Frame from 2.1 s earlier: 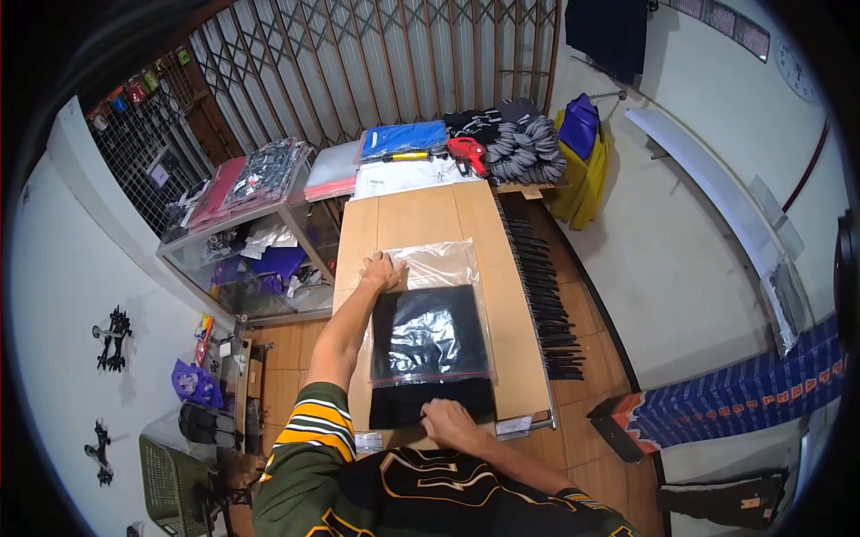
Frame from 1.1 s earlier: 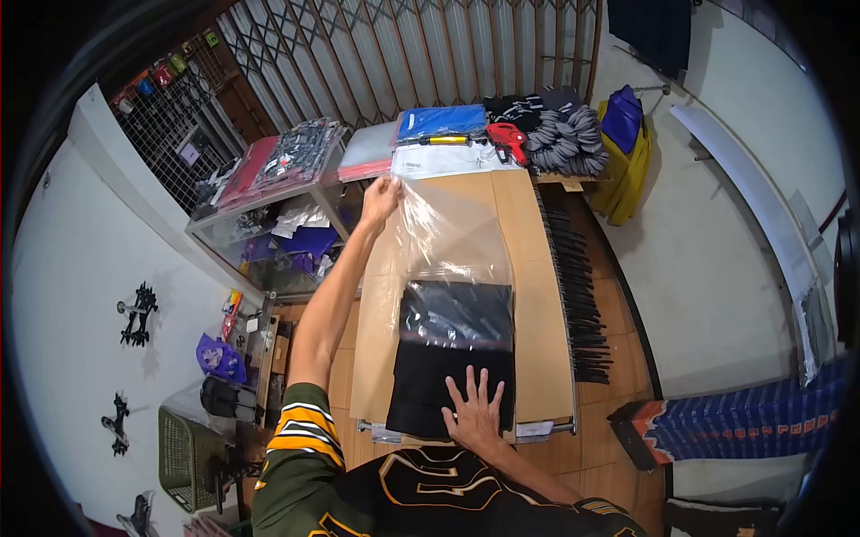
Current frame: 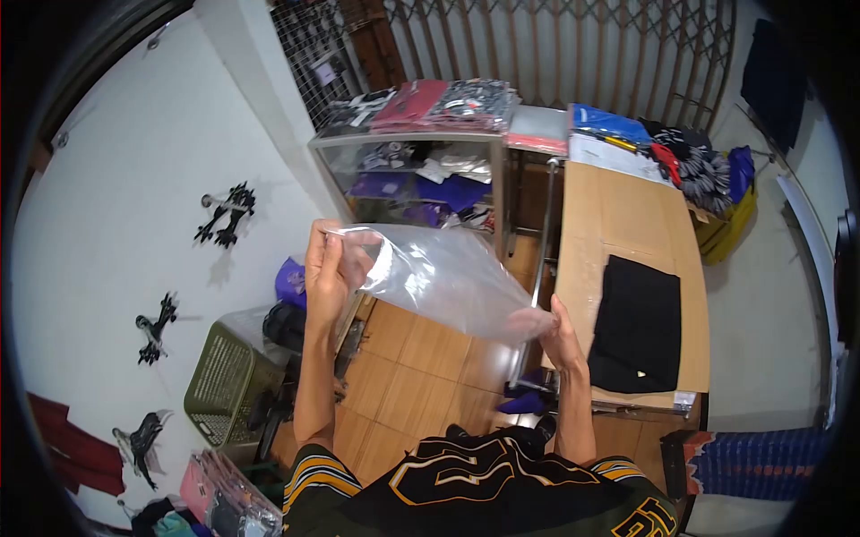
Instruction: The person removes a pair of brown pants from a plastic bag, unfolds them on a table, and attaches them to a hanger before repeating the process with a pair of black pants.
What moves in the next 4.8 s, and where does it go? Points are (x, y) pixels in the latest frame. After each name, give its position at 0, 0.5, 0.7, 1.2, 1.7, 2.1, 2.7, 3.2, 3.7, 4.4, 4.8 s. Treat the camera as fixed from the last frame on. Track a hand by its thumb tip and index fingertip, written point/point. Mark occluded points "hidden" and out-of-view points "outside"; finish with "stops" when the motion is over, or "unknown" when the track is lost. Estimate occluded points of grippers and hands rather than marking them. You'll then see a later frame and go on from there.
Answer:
clear plastic bag: (443, 279) (370, 313) (374, 299) (453, 207) (507, 154) (520, 117) (548, 105) (543, 115) stops
left hand: (331, 233)/(343, 234) (288, 255)/(297, 263) (306, 237)/(312, 244) (401, 157)/(404, 165) (464, 111)/(468, 116) (491, 81)/(494, 86) (528, 73)/(528, 76) (521, 91)/(520, 94) (527, 90)/(523, 87) (523, 140)/(537, 139) (518, 142)/(528, 131)
right hand: (557, 295)/(510, 318) (449, 317)/(434, 304) (449, 284)/(442, 281) (523, 181)/(519, 183) (567, 133)/(566, 135) (572, 99)/(572, 102) (584, 74)/(586, 77) (535, 105)/(544, 98) (530, 131)/(538, 124) (542, 129)/(551, 123) (541, 132)/(554, 129)

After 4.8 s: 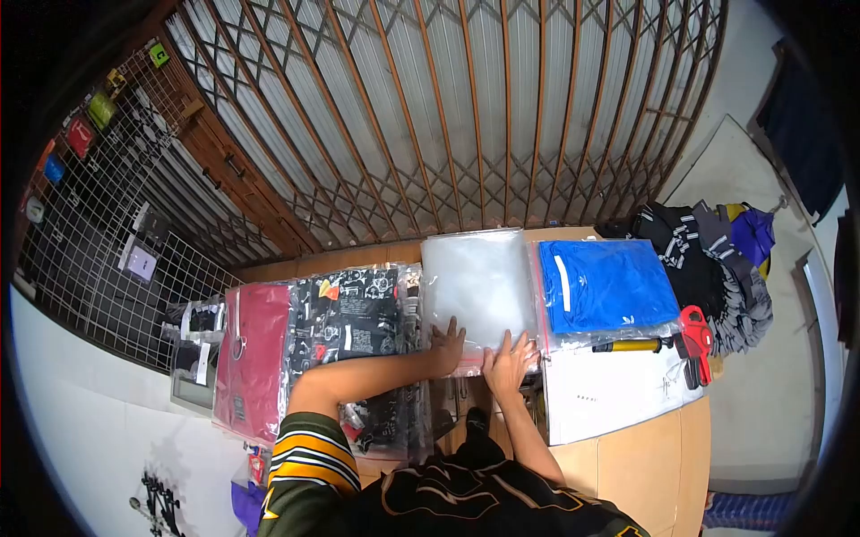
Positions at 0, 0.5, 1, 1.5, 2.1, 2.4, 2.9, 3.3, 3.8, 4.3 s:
clear plastic bag: (480, 295) (481, 320) stops
left hand: (449, 364)/(461, 326) (401, 536)/(425, 494) outside/(378, 519) outside outside outside outside outside outside outside
right hand: (489, 352)/(511, 333) (475, 464)/(488, 452) outside outside outside outside unknown

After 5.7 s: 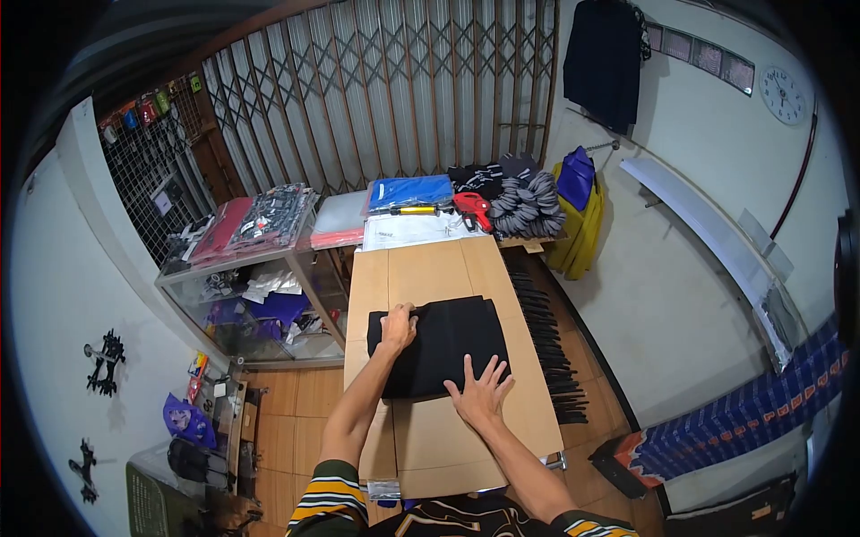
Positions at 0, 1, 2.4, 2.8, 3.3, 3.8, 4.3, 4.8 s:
black pants: (438, 348) (443, 387) (452, 401) (467, 468) (469, 474) (456, 415) stops
left hand: (415, 319)/(412, 310) (449, 468)/(451, 441) (459, 456)/(453, 445) outside outside outside outside outside
right hand: (449, 384)/(472, 356) (509, 428)/(522, 408) (540, 450)/(509, 445) outside outside outside outside (335, 508)/(335, 510)

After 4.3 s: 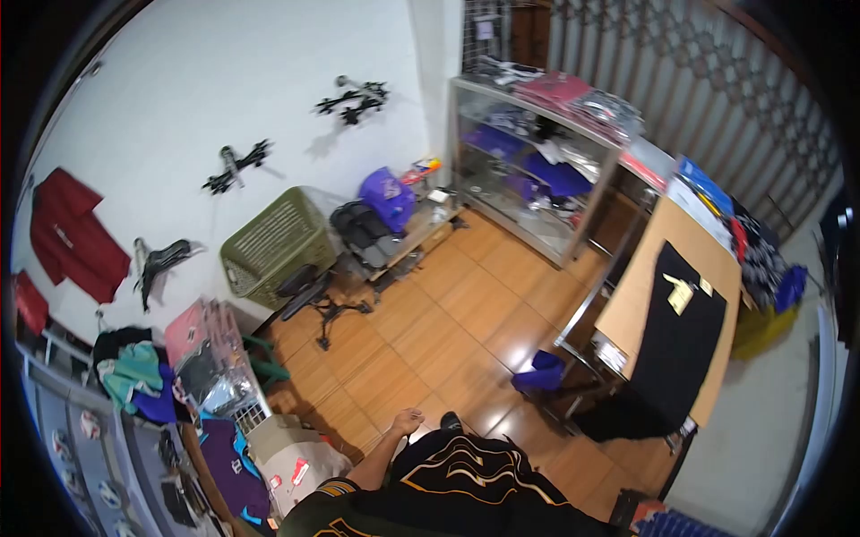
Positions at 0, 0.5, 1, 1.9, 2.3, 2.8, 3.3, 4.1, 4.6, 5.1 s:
black clip hanger: hidden (364, 107) (364, 107) (366, 108) (371, 104) (377, 117) (447, 166) (495, 357) (594, 411) (662, 371)
left hand: (424, 417)/(420, 413) (411, 355)/(408, 352) (404, 264)/(402, 265) (350, 115)/(354, 122) (350, 116)/(355, 120) (361, 116)/(367, 123) (405, 146)/(405, 156) (494, 304)/(495, 305) (595, 351)/(604, 343) (644, 314)/(639, 304)
right hand: (537, 459)/(533, 461) (505, 351)/(502, 353) (503, 282)/(501, 285) (409, 159)/(409, 163) (413, 156)/(412, 160) (420, 155)/(419, 158) (497, 163)/(495, 167) (502, 424)/(499, 421) (582, 477)/(583, 486) (676, 424)/(676, 437)

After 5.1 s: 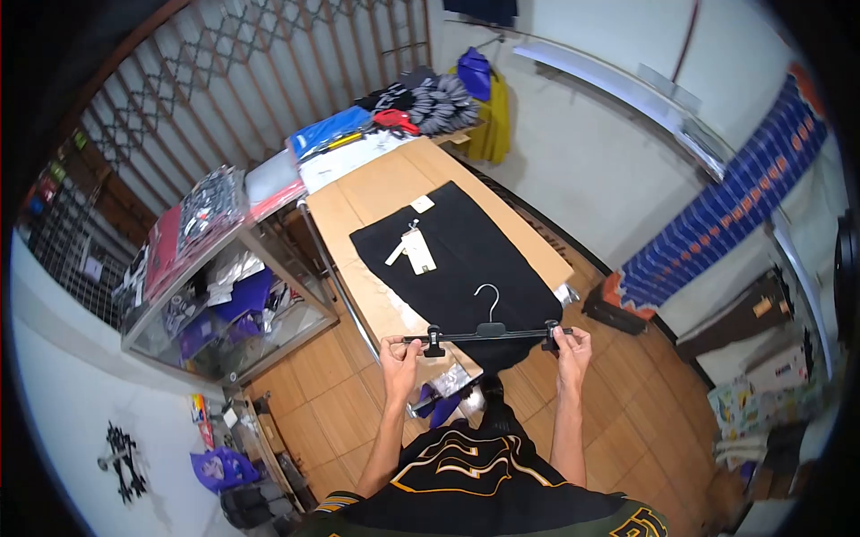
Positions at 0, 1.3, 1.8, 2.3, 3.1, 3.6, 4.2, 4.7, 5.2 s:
black clip hanger: (490, 334) (399, 201) (402, 199) (399, 200) (398, 203) (399, 197) stops
left hand: (417, 340)/(403, 339) (370, 231)/(344, 234) (371, 229)/(345, 234) (368, 237)/(351, 243) (354, 235)/(348, 241) (353, 239)/(340, 243) (361, 238)/(337, 233) (431, 159)/(424, 178) (427, 150)/(420, 177)
right hand: (558, 331)/(570, 328) (446, 178)/(449, 176) (379, 204)/(374, 196) (362, 216)/(359, 210) (357, 213)/(358, 214) (391, 197)/(387, 189) (443, 196)/(455, 180) (445, 190)/(444, 184) (446, 182)/(445, 184)

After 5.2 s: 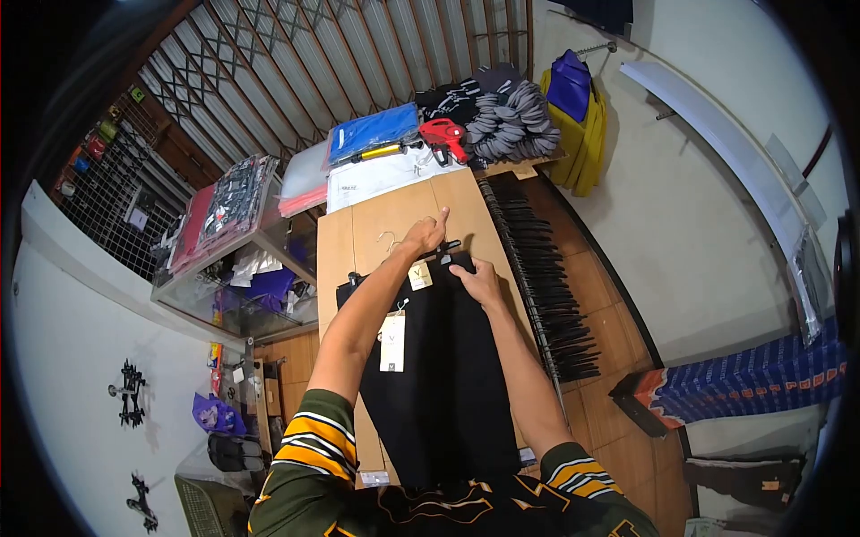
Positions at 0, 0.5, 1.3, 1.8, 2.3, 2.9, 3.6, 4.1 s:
black pants: (430, 376) (432, 373) (433, 372) (433, 374) (431, 382) (445, 488) outside outside
black clip hanger: (399, 263) (397, 260) (396, 265) (396, 269) (395, 270) (418, 452) outside hidden
left hand: (446, 209)/(436, 237) (433, 200)/(425, 226) (441, 210)/(431, 235) (424, 251)/(414, 244) (346, 302)/(347, 303) (319, 459)/(326, 444) outside unknown
right hand: (452, 266)/(455, 263) (452, 268)/(455, 264) (453, 266)/(458, 260) (449, 270)/(462, 264) (462, 282)/(466, 264) (552, 488)/(563, 459) outside unknown

